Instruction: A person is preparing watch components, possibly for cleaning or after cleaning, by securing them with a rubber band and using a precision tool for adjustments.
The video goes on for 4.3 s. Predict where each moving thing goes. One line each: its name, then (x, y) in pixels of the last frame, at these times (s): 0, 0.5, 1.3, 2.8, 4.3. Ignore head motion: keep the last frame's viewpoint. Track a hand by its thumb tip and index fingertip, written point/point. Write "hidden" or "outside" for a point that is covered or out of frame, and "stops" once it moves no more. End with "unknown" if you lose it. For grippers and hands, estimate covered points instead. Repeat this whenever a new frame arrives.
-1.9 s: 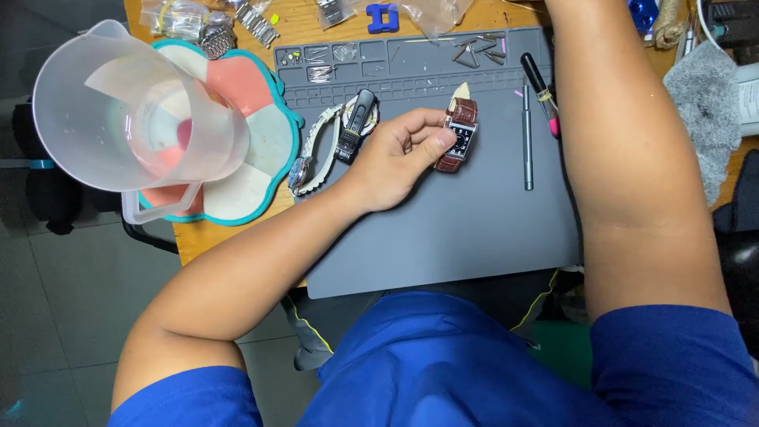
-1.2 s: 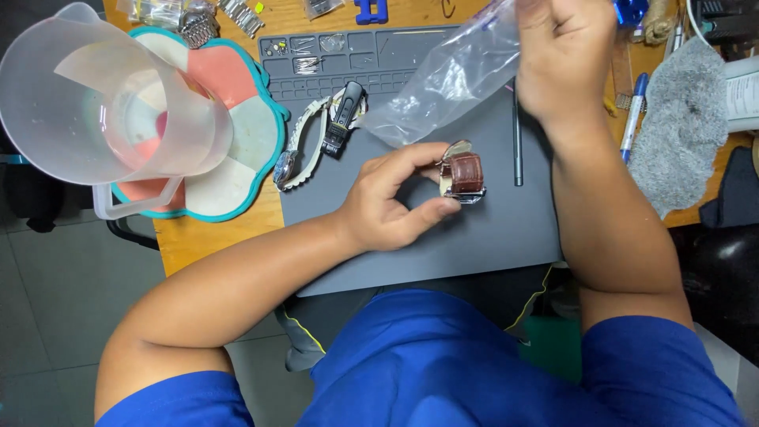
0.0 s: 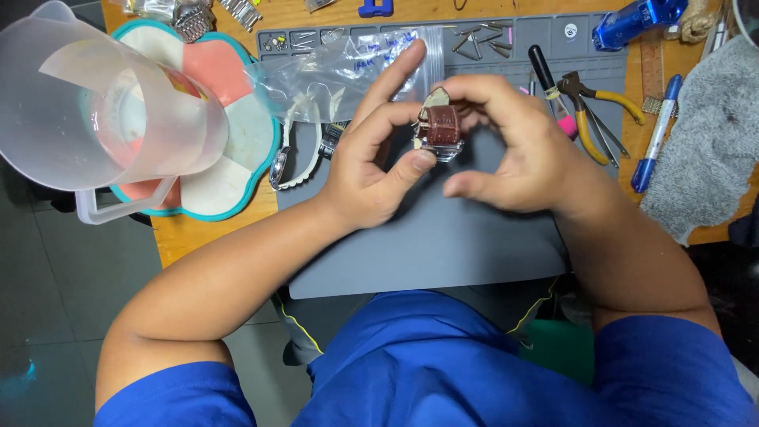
brown leather strap watch: (439, 126) (471, 119) (477, 146) (510, 101) (617, 38)
clear plastic zip bag: (353, 71) (362, 67) (368, 79) (328, 46) (602, 42)
left hand: (422, 154)/(437, 113) (435, 145)/(446, 119) (428, 133)/(445, 85) (457, 75)/(478, 41) (533, 157)/(499, 0)
right hand: (469, 171)/(452, 97) (459, 138)/(447, 105) (470, 145)/(448, 127) (489, 105)/(515, 57) outside/(682, 25)

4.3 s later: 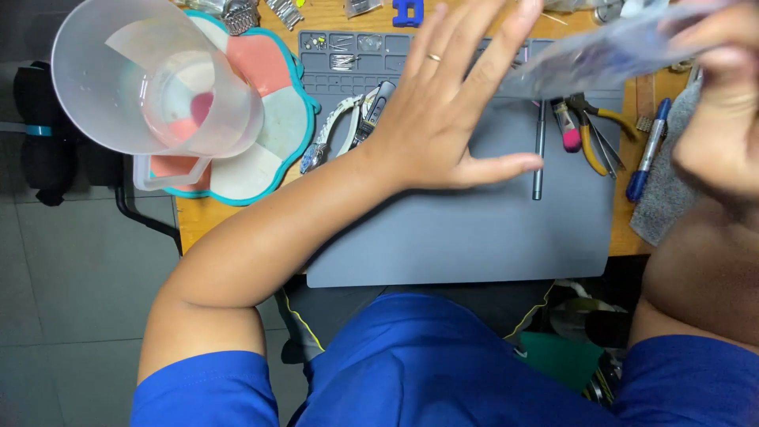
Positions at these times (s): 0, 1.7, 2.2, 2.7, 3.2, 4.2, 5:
black digital watch with red buttons: (375, 109) (375, 109) (375, 109) (386, 111) (453, 118) (449, 130) (443, 116)
yellow rubber band: hidden hidden hidden hidden (436, 136) (426, 148) (425, 138)
left hand: (542, 157)/(521, 21) (427, 150)/(423, 116) (422, 140)/(416, 113) (378, 148)/(363, 126) (441, 143)/(433, 119) (451, 162)/(445, 120) (449, 166)/(425, 123)

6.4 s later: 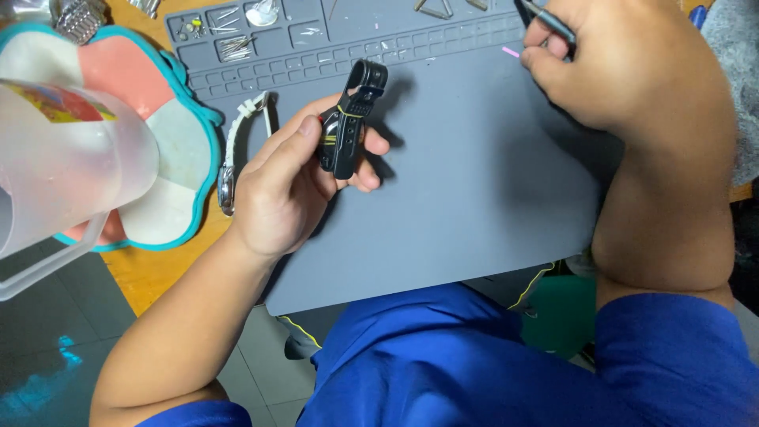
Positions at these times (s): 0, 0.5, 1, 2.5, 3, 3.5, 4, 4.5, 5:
black digital watch with red buttons: (349, 121) (352, 126) (349, 129) (363, 147) (360, 140) (360, 131) (366, 138) (369, 135) (349, 130)
yellow rubber band: (342, 123) (345, 127) (339, 139) (354, 142) (350, 141) (364, 139) (359, 137) (368, 144) (354, 125)
dark grey precision screwdriver: (549, 21) (501, 28) hidden (452, 128) (454, 125) (459, 117) (439, 124) (458, 123) (444, 109)
left hand: (313, 122)/(362, 99) (317, 124)/(366, 103) (316, 136)/(364, 108) (310, 136)/(376, 153) (279, 126)/(369, 105) (345, 169)/(359, 101) (357, 179)/(359, 93) (349, 172)/(366, 114) (328, 144)/(333, 154)
right hand: (550, 51)/(568, 54) (514, 50)/(534, 44) (492, 10)/(521, 31) (401, 140)/(409, 93) (405, 152)/(416, 104) (415, 129)/(418, 95) (400, 142)/(398, 98) (407, 143)/(404, 112) (429, 122)/(422, 91)

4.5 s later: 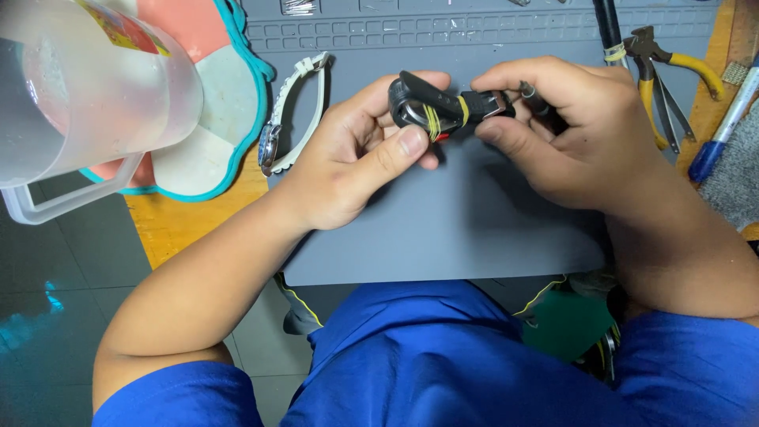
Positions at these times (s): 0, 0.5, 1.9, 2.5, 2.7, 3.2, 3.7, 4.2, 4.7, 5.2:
black digital watch with red buttons: (441, 107) (428, 97) (419, 130) (427, 132) (426, 130) (435, 136) (435, 190) (437, 176) (439, 168) (427, 151)
yellow rubber band: (439, 116) (434, 92) (442, 132) (447, 136) (446, 135) (453, 151) (452, 200) (451, 172) (444, 167) (423, 152)
dark grey precision screwdriver: (541, 107) (533, 88) (464, 137) (495, 148) (492, 144) (507, 158) (516, 185) (537, 151) (549, 165) (548, 161)
left hand: (421, 141)/(444, 84) (405, 108)/(403, 121) (413, 159)/(432, 82) (423, 156)/(442, 95) (441, 177)/(444, 94) (457, 179)/(458, 107) (449, 223)/(475, 180) (434, 188)/(475, 141) (434, 175)/(467, 125) (456, 178)/(448, 121)
right hand: (477, 122)/(479, 89) (511, 101)/(507, 67) (475, 152)/(457, 145) (470, 151)/(469, 128) (463, 153)/(470, 123) (470, 157)/(478, 147) (471, 183)/(501, 188) (477, 155)/(498, 176) (492, 146)/(492, 164) (504, 148)/(459, 109)

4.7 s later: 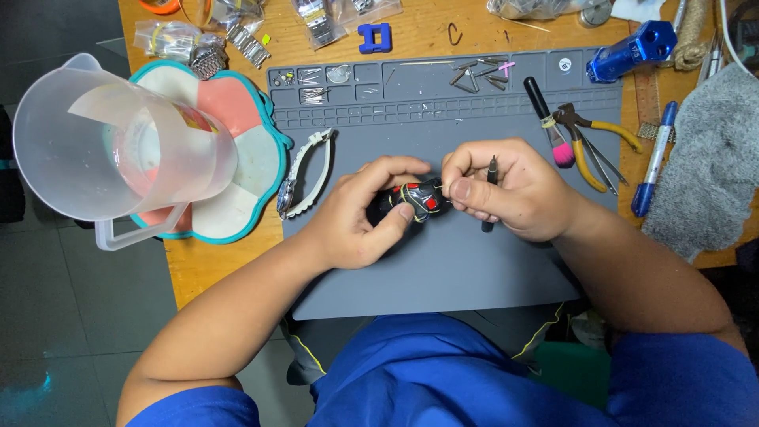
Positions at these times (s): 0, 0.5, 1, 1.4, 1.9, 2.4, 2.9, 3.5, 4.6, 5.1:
black digital watch with red buttons: (412, 200) (402, 188) (407, 199) (410, 178) (417, 184) (420, 199) (417, 193) (410, 171) (409, 184) (408, 186)
yellow rubber band: (415, 199) (399, 188) (403, 197) (394, 179) (400, 188) (421, 191) (409, 185) (398, 179) (407, 190) (393, 187)
dark grey precision screwdriver: (490, 193) (488, 191) (489, 190) (485, 189) (489, 185) (491, 175) (486, 179) (462, 197) (493, 182) (499, 189)
left hand: (408, 206)/(429, 168) (425, 208)/(416, 166) (430, 222)/(426, 179) (413, 194)/(423, 165) (418, 201)/(425, 155) (420, 218)/(430, 184) (424, 209)/(421, 171) (411, 188)/(409, 153) (393, 169)/(419, 146) (412, 204)/(415, 151)
right hand: (448, 182)/(450, 196) (455, 182)/(423, 158) (447, 178)/(440, 185) (444, 174)/(437, 167) (443, 180)/(432, 168) (438, 174)/(438, 176) (450, 170)/(429, 176) (435, 188)/(416, 158) (453, 182)/(459, 156) (444, 180)/(436, 158)

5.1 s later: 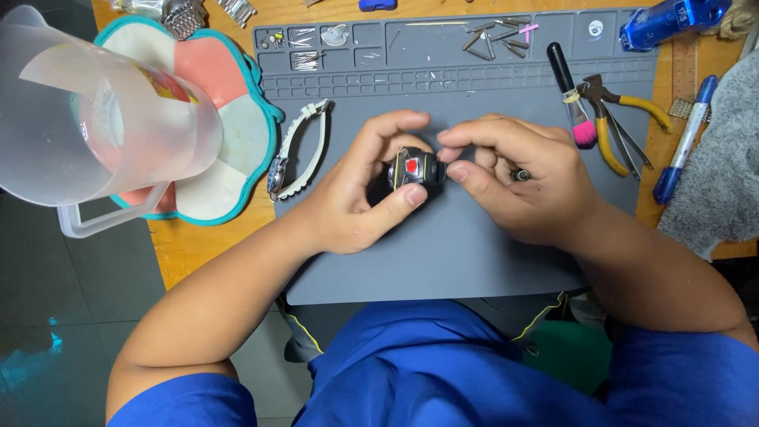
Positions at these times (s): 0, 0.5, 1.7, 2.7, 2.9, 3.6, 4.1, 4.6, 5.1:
black digital watch with red buttons: (414, 170) (383, 174) (403, 157) (402, 171) (401, 170) (405, 169) (400, 149) (396, 158) (407, 152)
yellow rubber band: (397, 170) (380, 180) (391, 157) (417, 162) (418, 161) (407, 170) (405, 158) (420, 156) (419, 152)
dark grey precision screwdriver: (518, 174) (489, 170) (463, 175) (462, 180) (466, 179) (464, 172) (450, 188) (468, 172) (482, 182)
left hand: (418, 189)/(423, 129) (378, 170)/(408, 153) (399, 169)/(422, 137) (392, 170)/(424, 160) (413, 173)/(426, 151) (409, 187)/(431, 147) (408, 160)/(421, 120) (412, 171)/(423, 115) (412, 178)/(418, 102)
right hand: (455, 163)/(448, 137) (466, 183)/(466, 154) (437, 168)/(440, 157) (443, 178)/(441, 158) (445, 179)/(439, 159) (435, 178)/(437, 166) (425, 193)/(419, 190) (447, 185)/(443, 178) (447, 193)/(443, 192)

